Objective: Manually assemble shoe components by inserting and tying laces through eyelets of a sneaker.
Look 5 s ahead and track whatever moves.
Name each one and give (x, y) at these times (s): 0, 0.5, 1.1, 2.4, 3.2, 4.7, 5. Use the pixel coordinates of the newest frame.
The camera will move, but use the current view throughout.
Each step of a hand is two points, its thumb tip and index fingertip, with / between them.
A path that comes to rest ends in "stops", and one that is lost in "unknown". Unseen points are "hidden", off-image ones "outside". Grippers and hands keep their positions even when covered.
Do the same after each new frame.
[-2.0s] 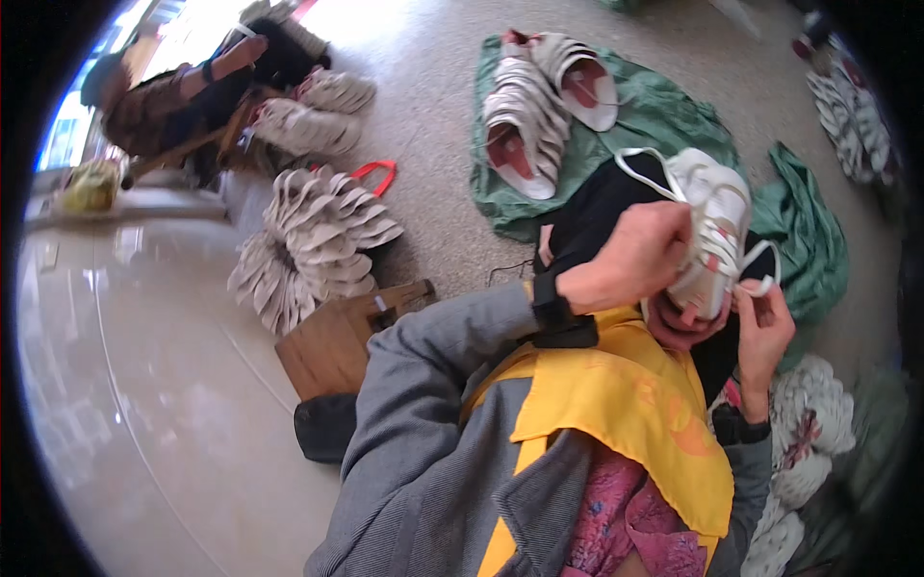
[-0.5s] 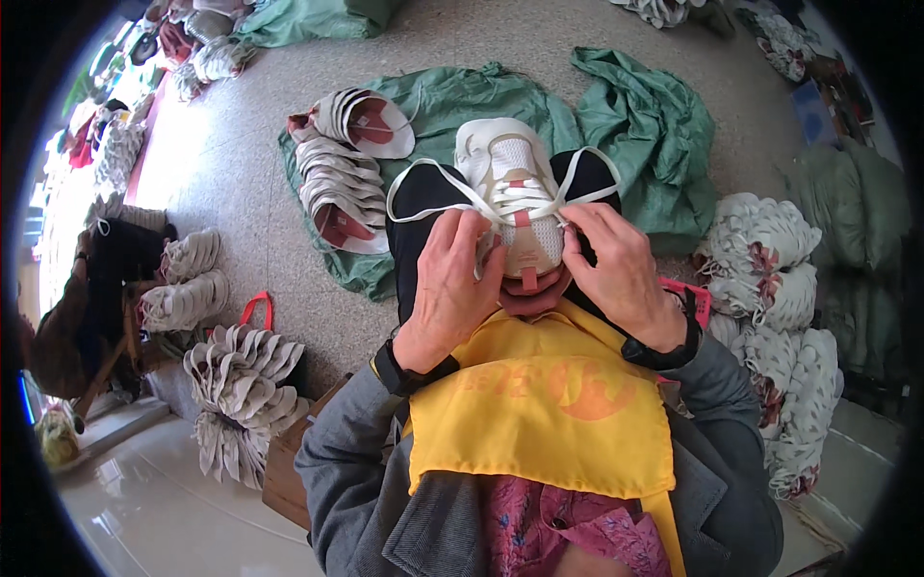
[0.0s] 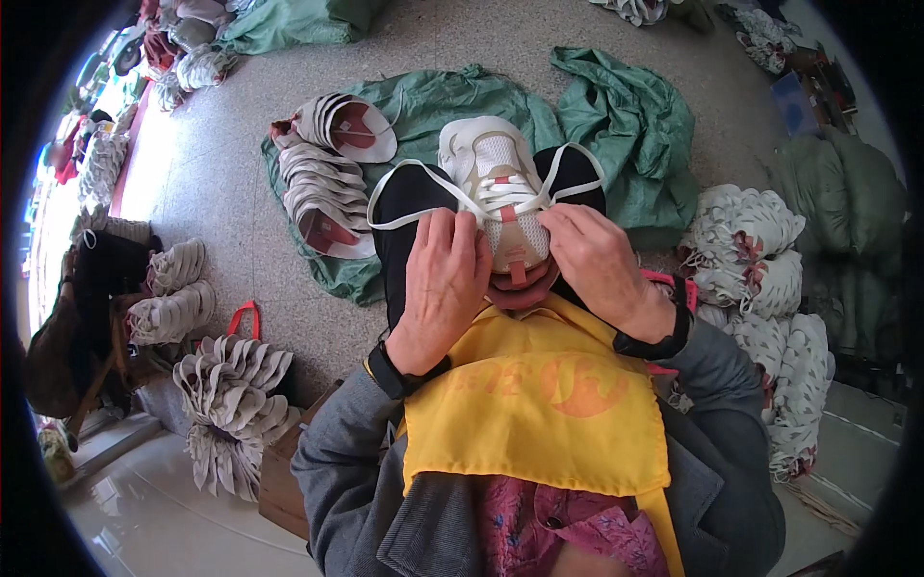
left hand: (478, 242)/(472, 228) (474, 236)/(470, 227) (470, 233)/(464, 226) (510, 249)/(502, 243) (388, 304)/(380, 296) (432, 225)/(431, 212) (444, 264)/(441, 255)
right hand: (557, 236)/(552, 219) (541, 228)/(540, 215) (490, 242)/(493, 227) (545, 175)/(540, 203) (653, 267)/(658, 287) (664, 237)/(664, 254) (655, 236)/(656, 253)

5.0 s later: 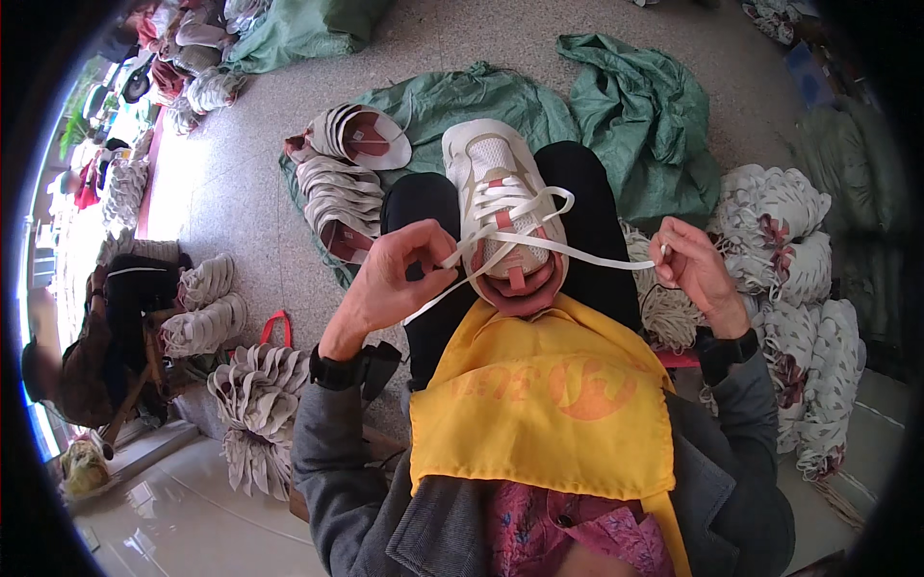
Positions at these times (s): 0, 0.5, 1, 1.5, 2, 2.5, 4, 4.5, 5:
left hand: (450, 271)/(446, 263) (424, 209)/(415, 205) (428, 230)/(420, 232) (470, 270)/(438, 261) (445, 276)/(421, 254) (422, 295)/(407, 292) (387, 279)/(376, 278) (327, 297)/(319, 297) (298, 236)/(288, 239)
right hand: (669, 228)/(672, 246) (670, 226)/(671, 245) (625, 213)/(630, 208) (548, 202)/(550, 200) (582, 170)/(572, 167) (567, 194)/(568, 179) (676, 215)/(674, 207) (676, 221)/(676, 215) (643, 199)/(652, 204)

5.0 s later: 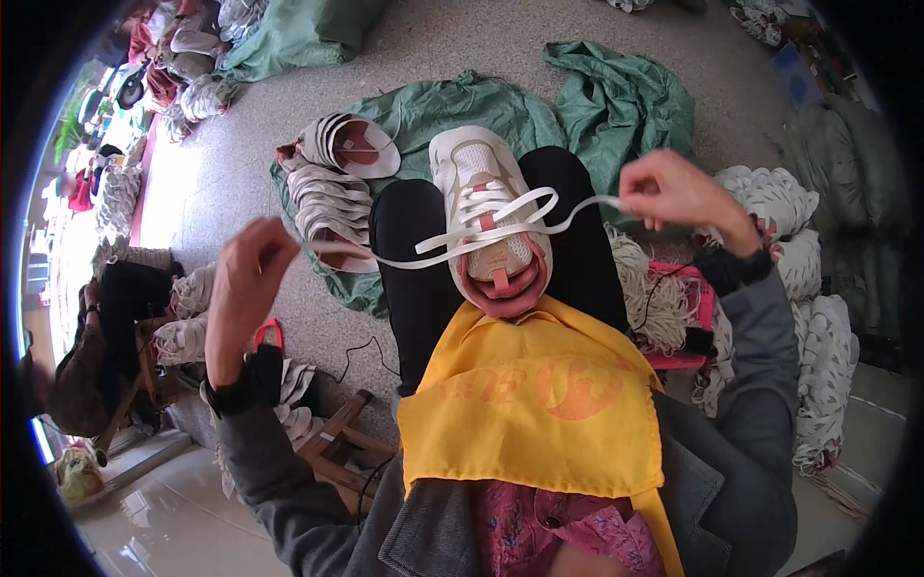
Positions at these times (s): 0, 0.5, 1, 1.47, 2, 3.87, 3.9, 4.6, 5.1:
left hand: (288, 242)/(279, 245) (424, 293)/(415, 294) (440, 282)/(437, 273) (442, 272)/(437, 267) (445, 258)/(436, 260) (467, 259)/(452, 254) (466, 259)/(451, 253) stops
right hand: (627, 201)/(635, 205) (564, 230)/(563, 232) (547, 231)/(552, 227) (547, 236)/(556, 234) (546, 233)/(563, 227) (529, 266)/(529, 255) (524, 280)/(526, 269) (483, 269)/(488, 260) (559, 304)/(562, 301)

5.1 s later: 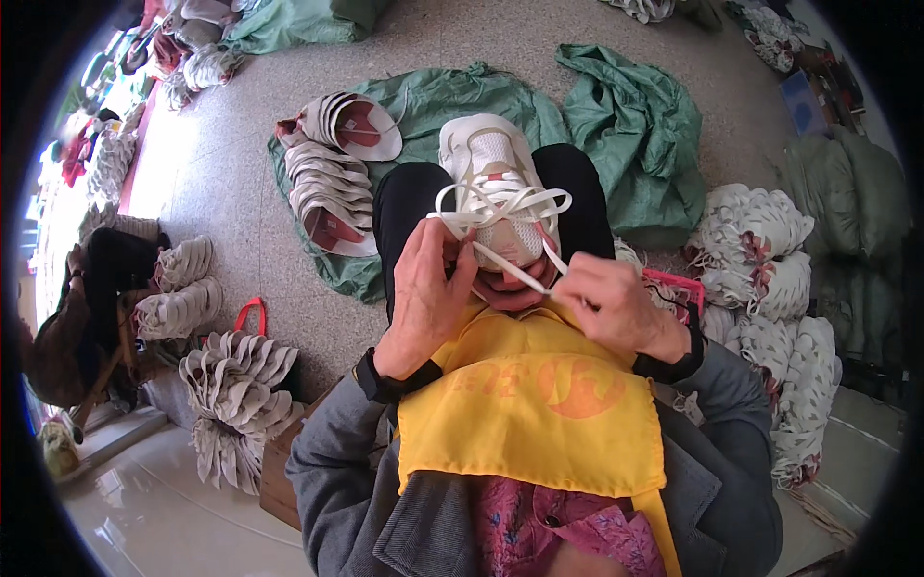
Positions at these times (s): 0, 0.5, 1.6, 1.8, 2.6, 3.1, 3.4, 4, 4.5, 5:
white and pink sneaker upper: (497, 211) (498, 211) (497, 211) (497, 211) (448, 193) (375, 144) (358, 121) (501, 199) (509, 202) hidden
flat white shoelace: (498, 206) (500, 205) (497, 208) (497, 208) (399, 150) (312, 105) (363, 130) (455, 181) (481, 173) hidden
white and pink sneaker upper: hidden hidden hidden hidden (525, 203) (506, 195) (573, 182) (668, 105) (608, 126) (529, 201)
left hand: (470, 241)/(458, 240) (470, 245)/(460, 236) (431, 237)/(427, 245) (432, 247)/(418, 249) (446, 274)/(422, 236) (382, 229)/(339, 176) (368, 207)/(327, 156) (497, 287)/(486, 259) (500, 276)/(511, 249) (514, 271)/(524, 216)
right hand: (562, 301)/(566, 299) (562, 284)/(566, 283) (552, 257)/(566, 239) (547, 246)/(558, 226) (549, 233)/(559, 217) (543, 267)/(540, 236) (658, 200)/(650, 167) (739, 162)/(724, 160) (693, 161)/(664, 139) (582, 278)/(598, 251)

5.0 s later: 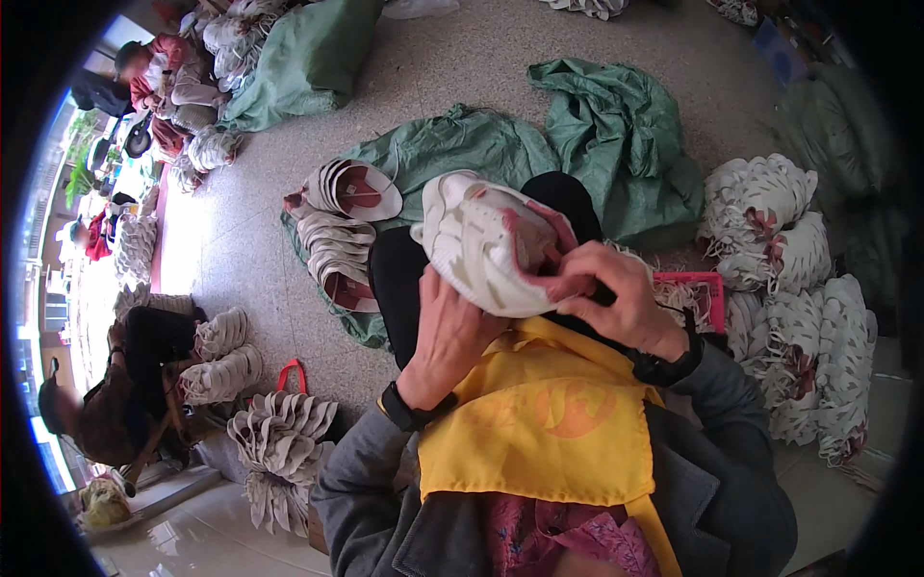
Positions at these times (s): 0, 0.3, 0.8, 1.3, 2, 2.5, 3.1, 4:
white and pink sneaker upper: (495, 245) (479, 243) (482, 238) (481, 232) (475, 243) (472, 251) (473, 252) (478, 243)
left hand: (502, 309)/(498, 258) (432, 301)/(415, 286) (474, 277)/(457, 258) (503, 281)/(505, 257) (465, 281)/(468, 276) (454, 287)/(449, 283) (447, 288)/(448, 284) (504, 273)/(501, 244)
right hand: (560, 306)/(570, 276) (525, 332)/(529, 306) (537, 250)/(547, 232) (537, 250)/(542, 231) (529, 272)/(528, 242) (573, 250)/(568, 241) (623, 282)/(624, 280) (577, 232)/(568, 229)

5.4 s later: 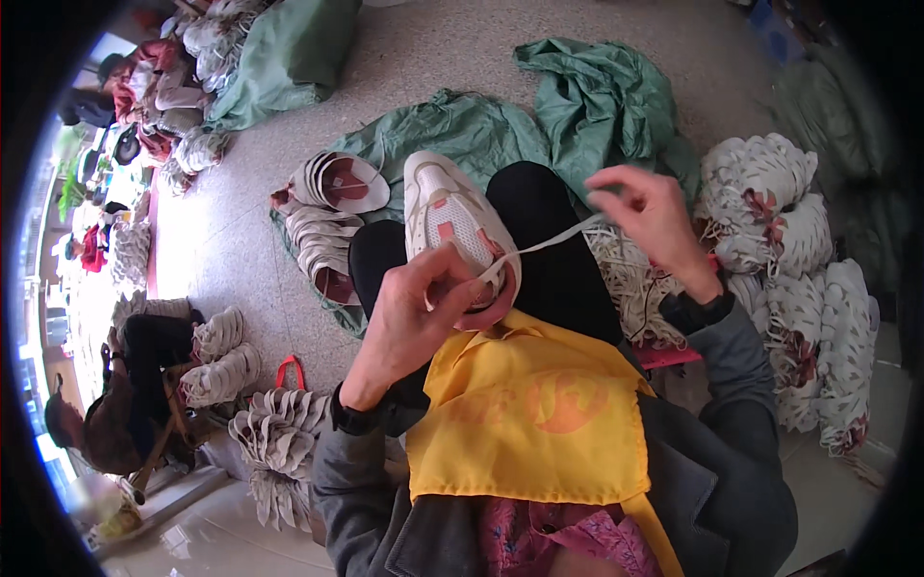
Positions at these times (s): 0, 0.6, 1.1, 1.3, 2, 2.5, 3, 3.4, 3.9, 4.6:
flat white shoelace: (531, 247) (475, 247) (476, 269) (479, 277) (471, 223) (464, 215) (462, 211) (458, 211) (449, 216) (452, 220)
left hand: (471, 288)/(465, 288) (435, 263)/(418, 255) (440, 276)/(430, 273) (444, 286)/(434, 280) (449, 228)/(426, 231) (453, 225)/(431, 225) (452, 224)/(434, 224) (448, 222)/(432, 225) (448, 226)/(432, 225) (446, 232)/(431, 227)
right hand: (599, 198)/(594, 188) (490, 240)/(490, 229) (494, 267)/(489, 258) (498, 277)/(492, 268) (486, 221)/(492, 217) (481, 208)/(486, 206) (476, 204)/(482, 204) (469, 201)/(477, 200) (460, 208)/(463, 200) (464, 209)/(466, 202)

